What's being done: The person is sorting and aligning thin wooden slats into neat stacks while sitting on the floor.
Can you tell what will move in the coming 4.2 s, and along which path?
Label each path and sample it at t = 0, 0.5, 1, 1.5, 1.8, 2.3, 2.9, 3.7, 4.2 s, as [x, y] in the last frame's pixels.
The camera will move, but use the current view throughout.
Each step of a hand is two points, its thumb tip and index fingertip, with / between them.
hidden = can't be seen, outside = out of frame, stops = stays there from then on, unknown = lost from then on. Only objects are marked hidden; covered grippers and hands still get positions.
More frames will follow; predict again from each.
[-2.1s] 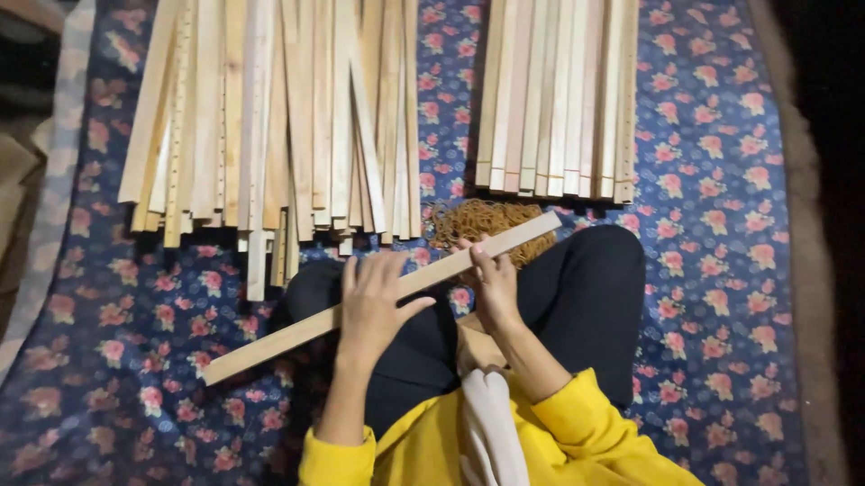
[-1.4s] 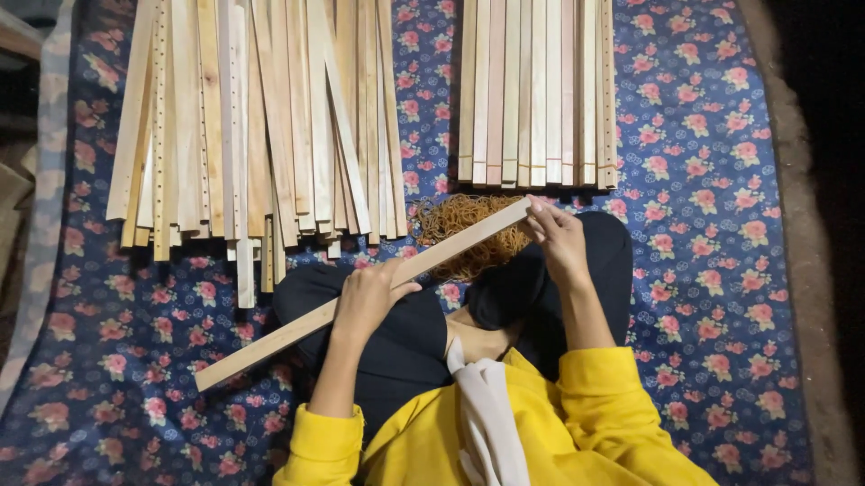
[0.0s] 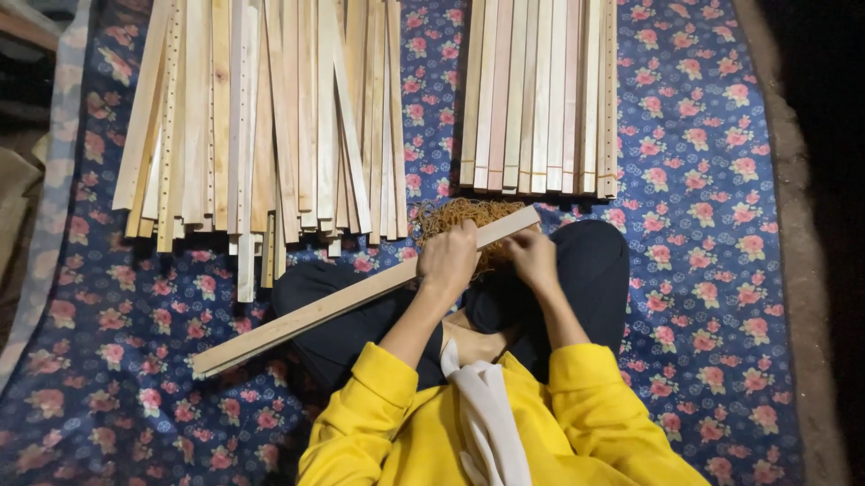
orange rubber band: hidden hidden [538, 219] [562, 208] [523, 216] [502, 243] [512, 229] [520, 245] [515, 257]
left hand: [475, 249]/[463, 234] [476, 251]/[463, 234] [471, 248]/[459, 236] [471, 252]/[460, 234] [473, 257]/[463, 239] [462, 242]/[451, 226] [461, 258]/[453, 242] [465, 261]/[461, 255] [469, 272]/[468, 260]
right hand: [506, 243]/[507, 240] [516, 236]/[516, 234] [539, 210]/[531, 210] [558, 206]/[573, 173] [512, 232]/[517, 182] [513, 299]/[516, 310] [526, 245]/[530, 231] [528, 261]/[520, 230] [513, 278]/[501, 249]

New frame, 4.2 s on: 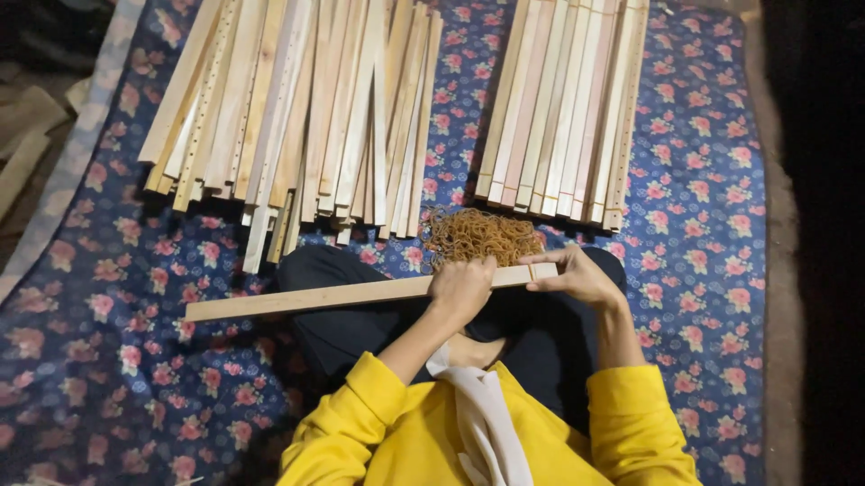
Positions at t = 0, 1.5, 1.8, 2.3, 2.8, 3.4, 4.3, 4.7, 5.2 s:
tan wooden slat bundle: [372, 292] [396, 172] [482, 100] [426, 242] [394, 263] [389, 265] [391, 267] [387, 268] [386, 275]
orange rubber band: [532, 273] hidden hidden [283, 304] [239, 324] [239, 332] [237, 339] [232, 337] [228, 331]
orange rubber band: hidden hidden hidden hidden hidden hidden hidden [513, 231] [539, 242]
left hand: [482, 282]/[482, 271] [467, 223]/[401, 188] [475, 184]/[456, 168] [416, 262]/[419, 238] [475, 251]/[472, 205] [486, 234]/[473, 223] [484, 234]/[473, 224] [484, 236]/[471, 228] [485, 251]/[477, 238]
right hand: [528, 292]/[520, 264] [490, 284]/[493, 289] [446, 283]/[450, 251] [603, 178]/[603, 169] [547, 202]/[565, 187] [487, 243]/[489, 237] [493, 237]/[494, 232] [509, 238]/[512, 229] [548, 231]/[546, 227]

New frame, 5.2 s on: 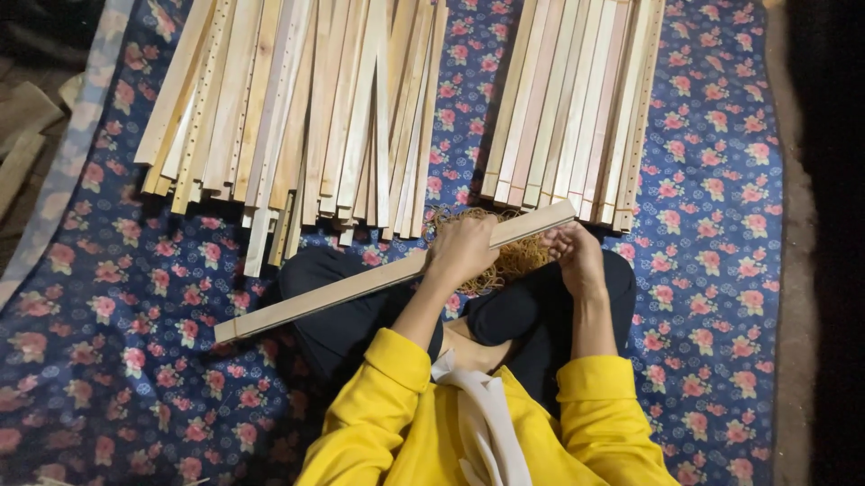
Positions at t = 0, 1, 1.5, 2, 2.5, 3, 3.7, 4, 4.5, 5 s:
tan wooden slat bundle: [395, 271] [397, 270] [388, 281] [393, 284] [393, 286] [404, 214] [612, 90] [614, 87] [607, 100] [607, 100]
orange rubber band: [551, 238] [552, 244] [549, 244] [554, 251] [557, 260] hidden hidden hidden hidden hidden
left hand: [496, 248]/[488, 234] [495, 248]/[489, 233] [497, 266]/[496, 249] [493, 272]/[494, 258] [493, 281]/[495, 263] [517, 264]/[523, 271] [593, 157]/[609, 129] [588, 168]/[605, 141] [507, 308]/[493, 313] [391, 254]/[388, 249]
right hand: [562, 227]/[560, 222] [587, 290]/[601, 263] [564, 231]/[561, 217] [553, 275]/[540, 247] [558, 280]/[553, 254] [540, 299]/[544, 285] [587, 173]/[600, 172] [593, 171]/[607, 161] [550, 180]/[556, 176] [351, 194]/[354, 184]

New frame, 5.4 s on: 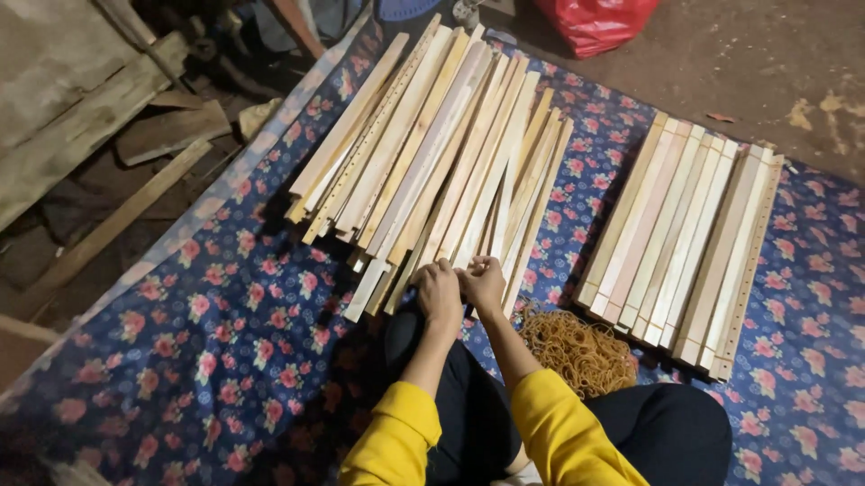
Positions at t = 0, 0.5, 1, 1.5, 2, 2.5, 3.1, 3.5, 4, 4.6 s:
pale cream wooden slat bundle: [497, 169] [505, 177] [514, 194] [507, 188] [517, 224] [483, 343] [487, 362] stops
left hand: [445, 270]/[441, 268] [457, 289]/[448, 274] [477, 299]/[486, 279] [500, 283]/[497, 286] [491, 328]/[489, 314] [321, 387]/[340, 389] [561, 371]/[560, 329] [559, 367]/[554, 338] stops
right hand: [455, 270]/[474, 260] [472, 267]/[484, 262] [502, 279]/[508, 272] [490, 293]/[499, 281] [516, 252]/[490, 258] [582, 294]/[599, 285] [612, 335]/[613, 324] [670, 339]/[694, 323] [661, 340]/[679, 324] [656, 344]/[675, 327]

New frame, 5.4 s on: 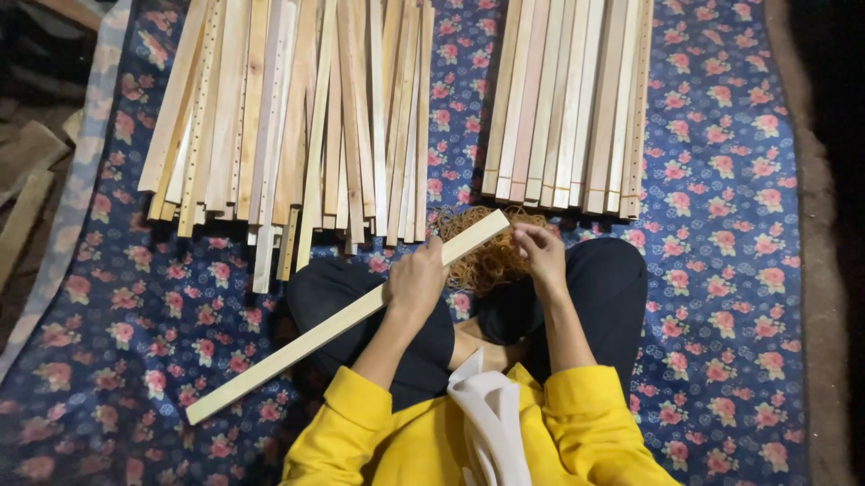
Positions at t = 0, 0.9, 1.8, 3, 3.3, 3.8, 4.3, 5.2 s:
orange rubber band: hidden hidden hidden [480, 245] [491, 274] [496, 263] [500, 273] [501, 280]
left hand: [443, 269]/[434, 251] [446, 276]/[433, 262] [457, 279]/[444, 262] [445, 278]/[437, 267] [446, 275]/[436, 265] [449, 289]/[442, 278] [449, 299]/[447, 289] [451, 304]/[450, 293]
right hand: [513, 231]/[517, 223] [503, 242]/[498, 220] [483, 267]/[488, 262] [480, 256]/[485, 233] [535, 321]/[532, 336] [534, 260]/[519, 261] [504, 283]/[499, 259] [505, 298]/[491, 272]

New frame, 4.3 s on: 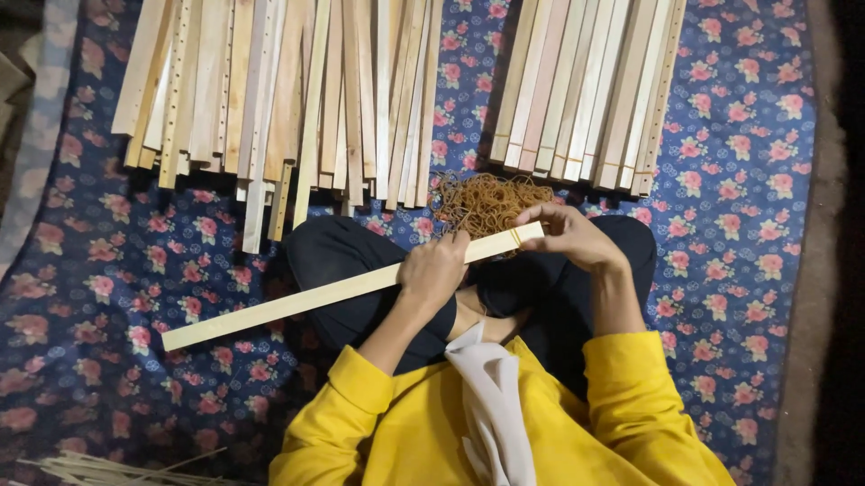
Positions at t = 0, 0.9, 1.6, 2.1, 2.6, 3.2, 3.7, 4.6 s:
pale cream wooden slat bundle: [353, 286] [350, 285] [340, 286] [340, 250] [483, 105] [409, 242] [371, 262] [375, 264]
orange rubber band: [516, 236] [517, 245] [514, 253] hidden hidden [246, 304] [211, 333] [211, 327]
left hand: [458, 259]/[457, 249] [460, 265]/[459, 254] [462, 265]/[462, 256] [458, 273]/[446, 284] [486, 181]/[466, 173] [371, 272]/[375, 251] [485, 225]/[474, 206] [486, 235]/[473, 222]
right hand: [520, 248]/[516, 221] [520, 263]/[507, 235] [506, 283]/[499, 243] [510, 282]/[515, 264] [457, 295]/[461, 246] [557, 187]/[566, 178] [569, 206]/[569, 199] [544, 224]/[554, 210]

